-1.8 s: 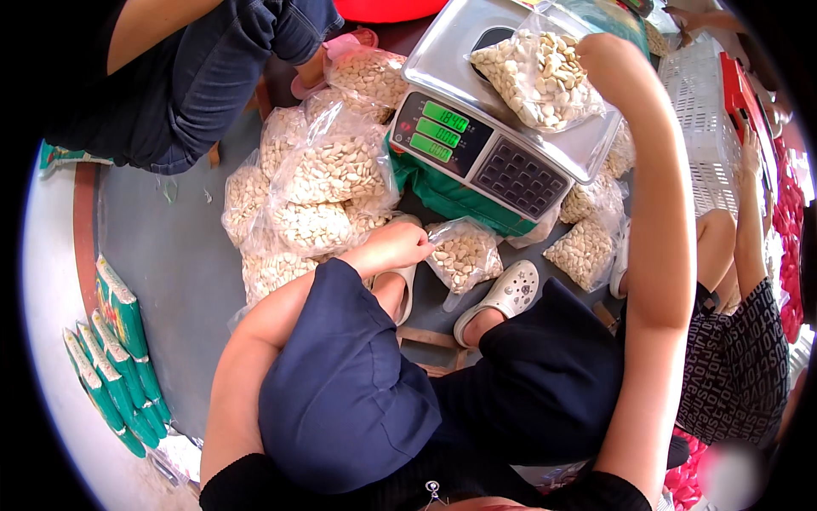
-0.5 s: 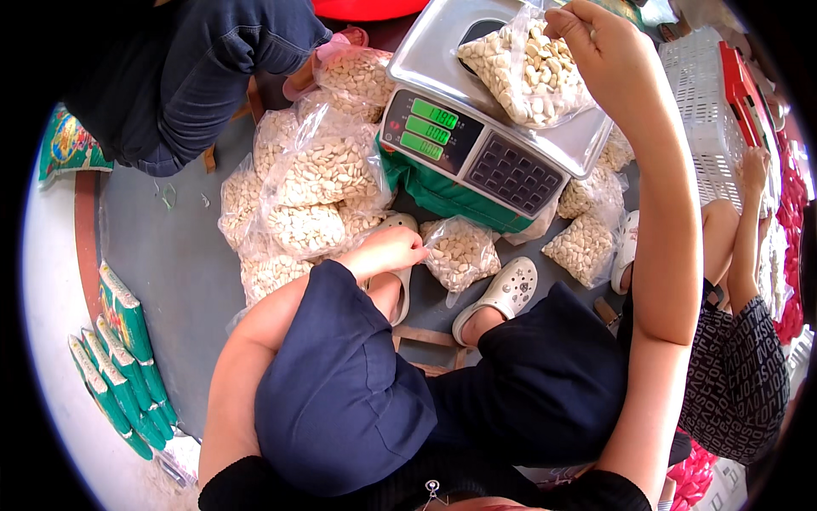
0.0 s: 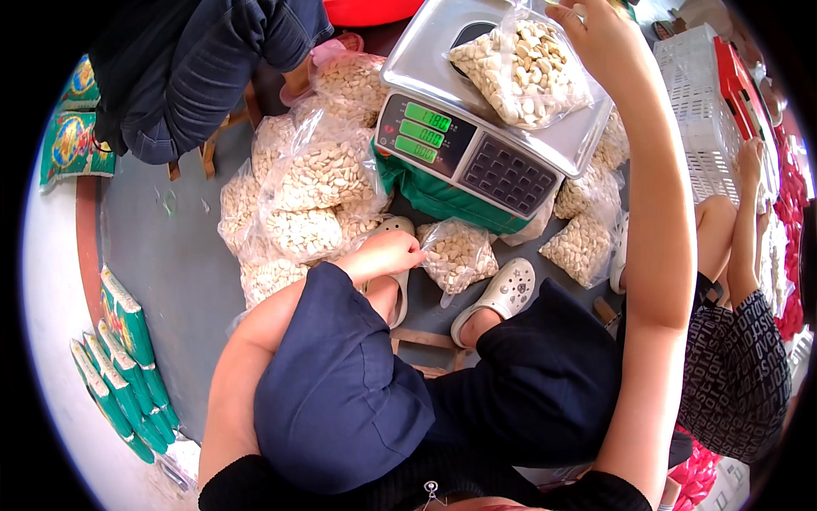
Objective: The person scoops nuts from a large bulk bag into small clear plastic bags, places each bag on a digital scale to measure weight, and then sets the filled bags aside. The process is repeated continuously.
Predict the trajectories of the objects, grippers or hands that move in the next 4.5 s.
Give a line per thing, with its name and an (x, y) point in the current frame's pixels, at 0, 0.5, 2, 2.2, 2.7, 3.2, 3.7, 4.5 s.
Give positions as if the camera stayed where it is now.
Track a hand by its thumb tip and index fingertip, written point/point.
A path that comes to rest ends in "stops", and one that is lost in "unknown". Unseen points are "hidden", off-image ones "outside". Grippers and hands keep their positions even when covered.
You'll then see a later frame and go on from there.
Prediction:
clear bag of nuts: (521, 72) (521, 72) (521, 72) (521, 72) (533, 80) (638, 178) (599, 184) (592, 189)
clear bag of nuts: (319, 171) (319, 171) (319, 171) (319, 171) (319, 171) (319, 171) (319, 171) (332, 120)
left hand: (422, 257)/(411, 263) (422, 257)/(411, 262) (418, 250)/(411, 253) (413, 253)/(406, 257) (520, 44)/(483, 10) (640, 131)/(652, 137) (575, 248)/(577, 247) (268, 100)/(277, 88)
right hand: (561, 6)/(579, 13) (569, 2)/(580, 5) (420, 264)/(413, 255) (452, 196)/(466, 174) (595, 56)/(596, 66) (732, 127)/(723, 129) (626, 167)/(631, 171) (568, 145)/(566, 129)

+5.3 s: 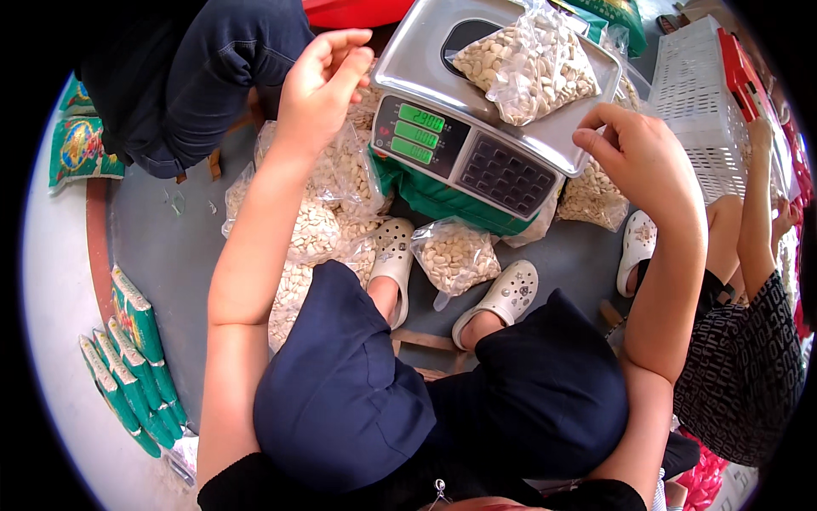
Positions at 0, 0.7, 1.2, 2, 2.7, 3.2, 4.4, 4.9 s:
clear bag of nuts: (529, 69) (522, 85) (531, 63) (516, 68) (516, 68) (516, 68) (590, 121) (578, 258)
left hand: (371, 51)/(374, 35) (526, 54)/(517, 20) (479, 13)/(496, 3) (367, 155)/(369, 128) (404, 223)/(402, 200) (420, 234)/(423, 208) (563, 110)/(569, 108) (529, 271)/(538, 267)
right hand: (583, 134)/(594, 136) (531, 22)/outside (597, 50)/(591, 45) (546, 7)/(547, 11) (585, 4)/(556, 13) (434, 253)/(445, 250) (663, 84)/(649, 115) (620, 256)/(625, 272)

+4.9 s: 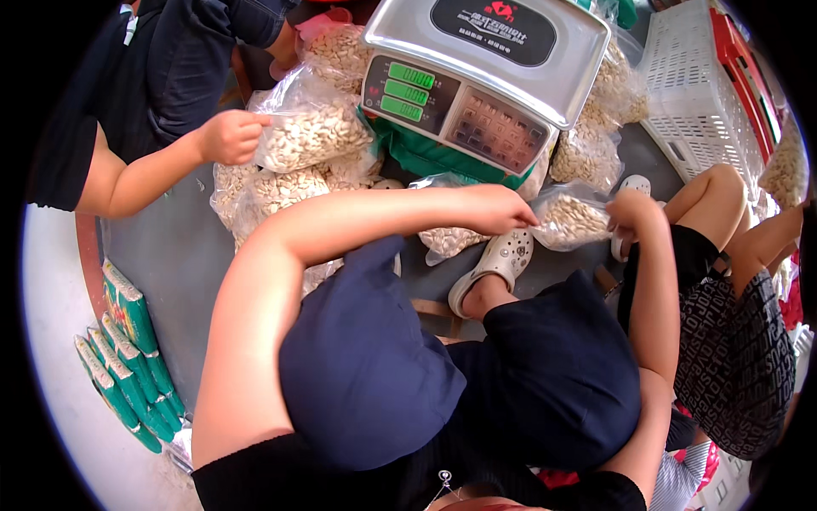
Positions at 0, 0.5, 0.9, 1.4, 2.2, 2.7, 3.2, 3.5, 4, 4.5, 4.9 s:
clear bag of nuts: (449, 238) (446, 220) (462, 213) (515, 44) stops
empty clear plastic bag: hidden hidden hidden hidden hidden hidden (444, 223) (460, 216) (418, 209) (401, 271) (403, 268)
left hand: (523, 226)/(531, 223) (417, 203)/(401, 209) (400, 188)/(390, 195) outside/(441, 10) (448, 181)/(447, 190) (459, 164)/(457, 181) (453, 193)/(448, 193) (430, 221)/(435, 212) (383, 209)/(382, 205) (384, 265)/(382, 259) (385, 264)/(383, 259)
right hand: (614, 215)/(620, 230) (489, 235)/(482, 234) (543, 227)/(548, 218) (607, 36)/(618, 27) (482, 198)/(477, 213) (479, 185)/(473, 187) (457, 253)/(457, 263) (483, 237)/(482, 239) (464, 203)/(464, 202) (472, 168)/(477, 168) (470, 178)/(480, 171)

